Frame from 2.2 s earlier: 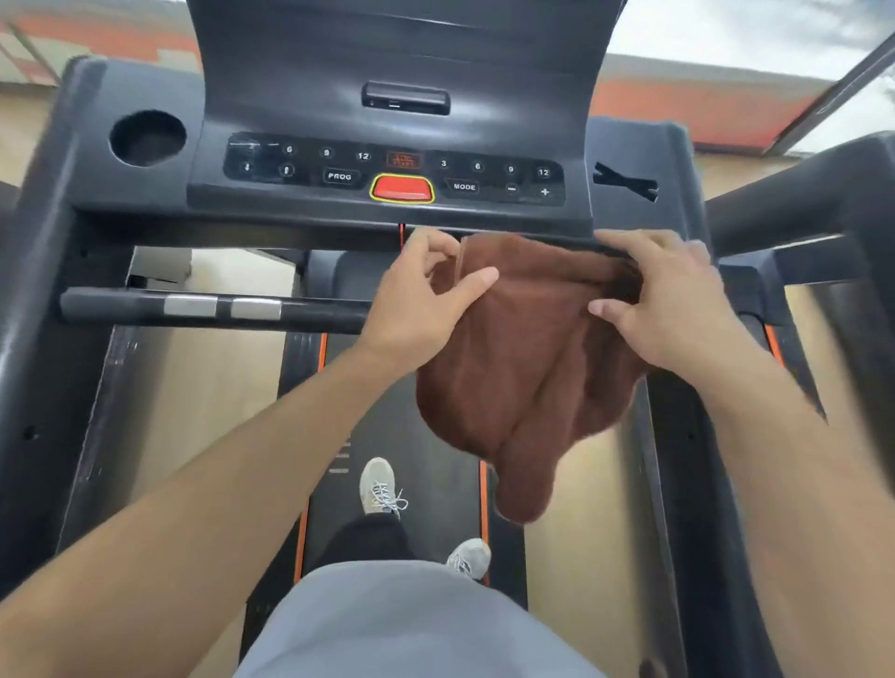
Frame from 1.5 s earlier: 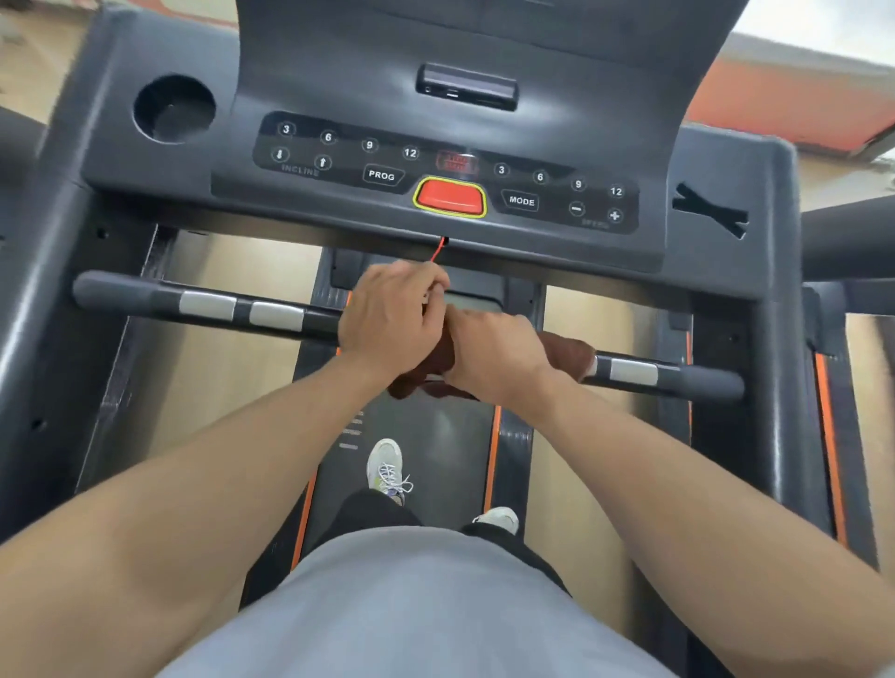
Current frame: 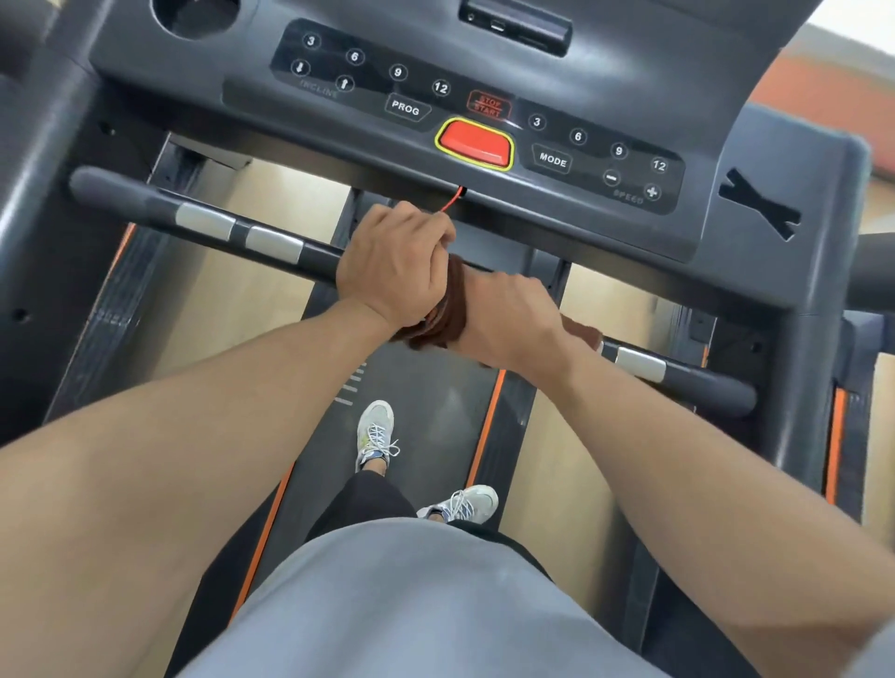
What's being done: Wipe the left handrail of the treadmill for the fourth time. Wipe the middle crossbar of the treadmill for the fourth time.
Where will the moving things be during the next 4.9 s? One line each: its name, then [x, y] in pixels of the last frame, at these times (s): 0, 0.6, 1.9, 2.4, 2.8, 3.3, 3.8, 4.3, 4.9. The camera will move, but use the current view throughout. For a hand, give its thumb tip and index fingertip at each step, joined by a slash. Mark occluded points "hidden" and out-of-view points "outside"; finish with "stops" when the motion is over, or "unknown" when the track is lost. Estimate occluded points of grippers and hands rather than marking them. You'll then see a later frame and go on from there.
brown cleaning cloth: [450, 310] [620, 363] [695, 482] outside outside [710, 599] [779, 611] [655, 626] outside
left hand: [433, 242]/[438, 247] [573, 301]/[563, 286] [652, 449]/[689, 400] [622, 613]/[664, 619] [637, 639]/[583, 659] [502, 457]/[522, 478] [620, 543]/[616, 508] [595, 637]/[563, 576] outside
right hand: [432, 328]/[454, 287] [682, 401]/[676, 361] [822, 515]/[766, 494] outside outside [894, 643]/outside outside outside/[878, 554] [874, 669]/outside

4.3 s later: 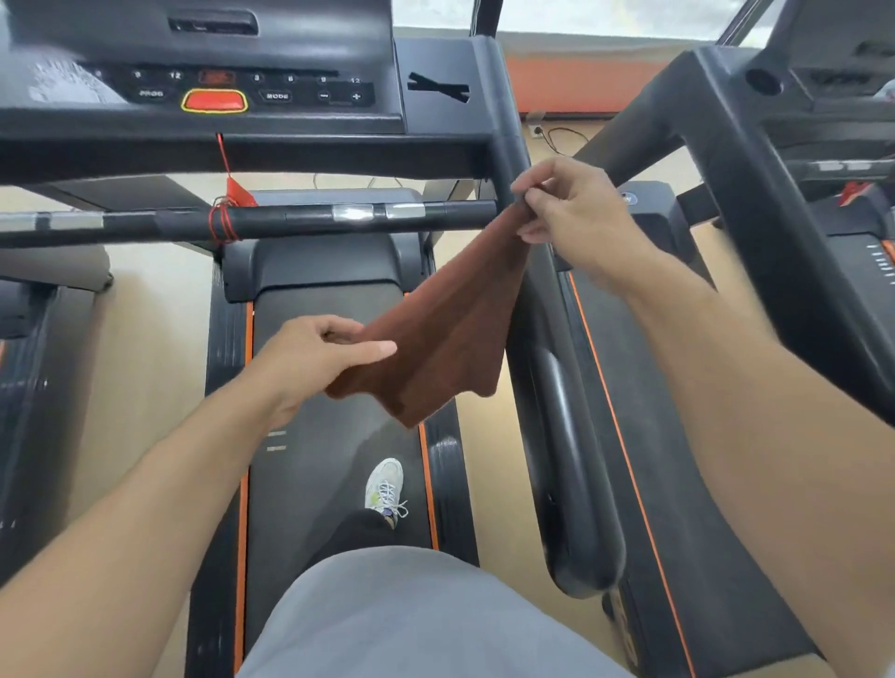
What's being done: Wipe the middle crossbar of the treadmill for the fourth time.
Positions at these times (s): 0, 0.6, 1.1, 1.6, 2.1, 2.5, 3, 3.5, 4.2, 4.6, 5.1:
brown cleaning cloth: [445, 333] [567, 370] [552, 391] [550, 392] [563, 380] [548, 386] [557, 381] [567, 399] [561, 405] [577, 402] [558, 400]
left hand: [399, 351]/[380, 341] [644, 517]/[636, 476] [484, 355]/[496, 347] [544, 361]/[520, 348] [469, 326]/[474, 340] [477, 335]/[455, 339] [523, 279]/[497, 301] [534, 306]/[520, 269] [537, 402]/[504, 350] [522, 390]/[503, 348] [525, 363]/[473, 325]
right hand: [537, 196]/[516, 197] [617, 313]/[632, 275] [577, 350]/[579, 350] [575, 333]/[558, 323] [616, 286]/[610, 298] [546, 292]/[589, 268] [605, 392]/[606, 400] [607, 421]/[628, 380] [627, 400]/[628, 371] [686, 365]/[687, 316] [626, 366]/[638, 364]

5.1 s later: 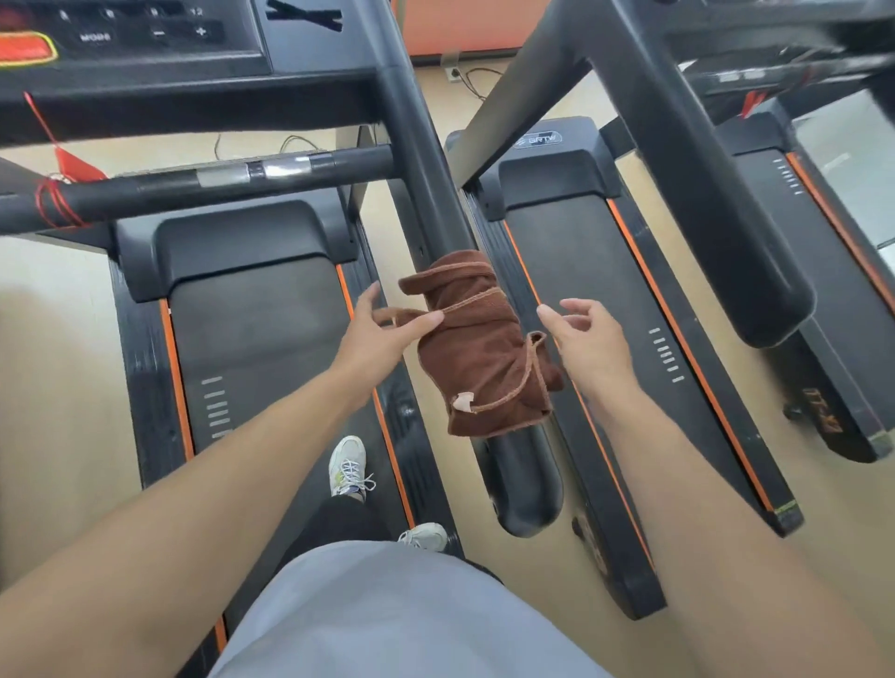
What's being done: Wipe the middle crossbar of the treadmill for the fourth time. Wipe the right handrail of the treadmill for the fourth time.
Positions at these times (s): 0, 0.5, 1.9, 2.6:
brown cleaning cloth: [482, 350] [476, 344] [317, 318] [488, 381]
left hand: [441, 317]/[386, 286] [421, 298]/[407, 291] [177, 200]/[145, 191] [451, 341]/[431, 312]
right hand: [543, 304]/[557, 300] [514, 273]/[516, 287] [450, 319]/[468, 310] [486, 358]/[511, 316]

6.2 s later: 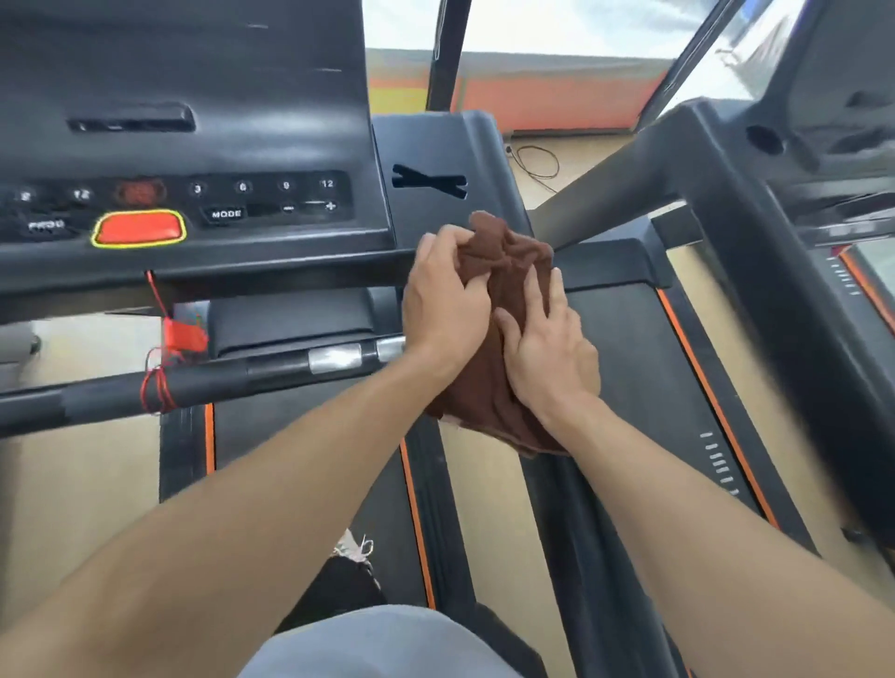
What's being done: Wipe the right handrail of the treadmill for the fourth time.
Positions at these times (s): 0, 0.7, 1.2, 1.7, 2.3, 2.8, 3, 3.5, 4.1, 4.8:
brown cleaning cloth: [494, 335] [442, 199] [436, 196] [489, 257] [489, 225] [470, 202] [486, 238] [542, 414] [627, 655] outside
left hand: [482, 267]/[479, 248] [450, 69]/[436, 75] [426, 111]/[424, 104] [513, 245]/[507, 201] [524, 173]/[527, 149] [502, 135]/[487, 103] [518, 206]/[500, 164] [568, 421]/[546, 364] outside/[579, 610] outside
right hand: [505, 303]/[533, 263] [430, 146]/[452, 97] [446, 101]/[445, 108] [524, 237]/[530, 221] [519, 190]/[504, 210] [499, 145]/[489, 155] [518, 206]/[514, 206] [572, 409]/[570, 378] [642, 673]/[649, 593] outside

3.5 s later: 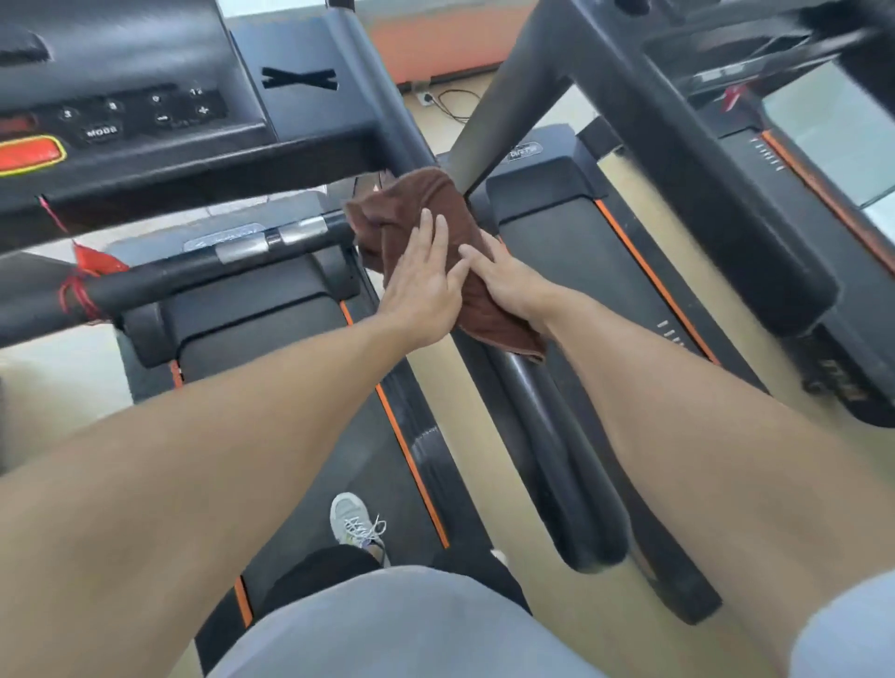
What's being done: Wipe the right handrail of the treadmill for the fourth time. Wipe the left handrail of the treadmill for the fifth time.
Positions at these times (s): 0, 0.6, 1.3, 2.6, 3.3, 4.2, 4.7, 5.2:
brown cleaning cloth: [445, 263] [548, 434] [750, 480] [721, 197] [654, 128] [796, 259] [744, 212] [646, 127]
left hand: [463, 258]/[437, 217] [538, 453]/[505, 413] [744, 438]/[717, 435] [697, 150]/[663, 148] [651, 77]/[620, 68] [789, 249]/[754, 243] [716, 181]/[715, 174] [620, 100]/[608, 110]
right hand: [465, 247]/[466, 230] [556, 437]/[557, 380] [755, 425]/[747, 408] [722, 153]/[707, 142] [669, 78]/[641, 123] [818, 248]/[776, 238] [739, 186]/[721, 157] [652, 75]/[622, 66]

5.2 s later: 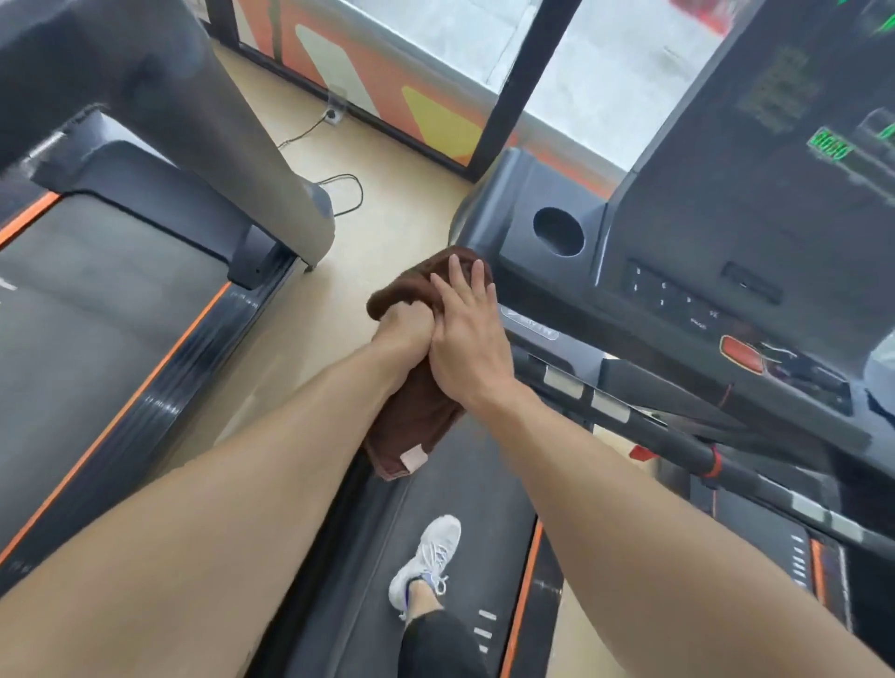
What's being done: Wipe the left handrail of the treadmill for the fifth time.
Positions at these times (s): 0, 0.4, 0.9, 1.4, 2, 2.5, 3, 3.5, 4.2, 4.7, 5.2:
brown cleaning cloth: [424, 361] [490, 248] [518, 215] [534, 247] [530, 249] [529, 262] [543, 271] [547, 268] [585, 406] [659, 434] [537, 402]
left hand: [421, 303]/[427, 308] [486, 183]/[473, 194] [533, 147]/[513, 134] [537, 232]/[502, 215] [520, 246]/[480, 199] [519, 239]/[472, 193] [518, 238]/[470, 199] [531, 245]/[491, 212] [556, 389]/[559, 391] [560, 359]/[533, 341] [474, 319]/[442, 275]
right hand: [444, 303]/[436, 266] [505, 210]/[507, 165] [544, 171]/[539, 149] [563, 245]/[562, 262] [559, 237]/[553, 249] [547, 248]/[542, 256] [560, 261]/[554, 262] [575, 258]/[537, 241] [621, 427]/[621, 418] [677, 355]/[676, 297] [492, 375]/[508, 344]

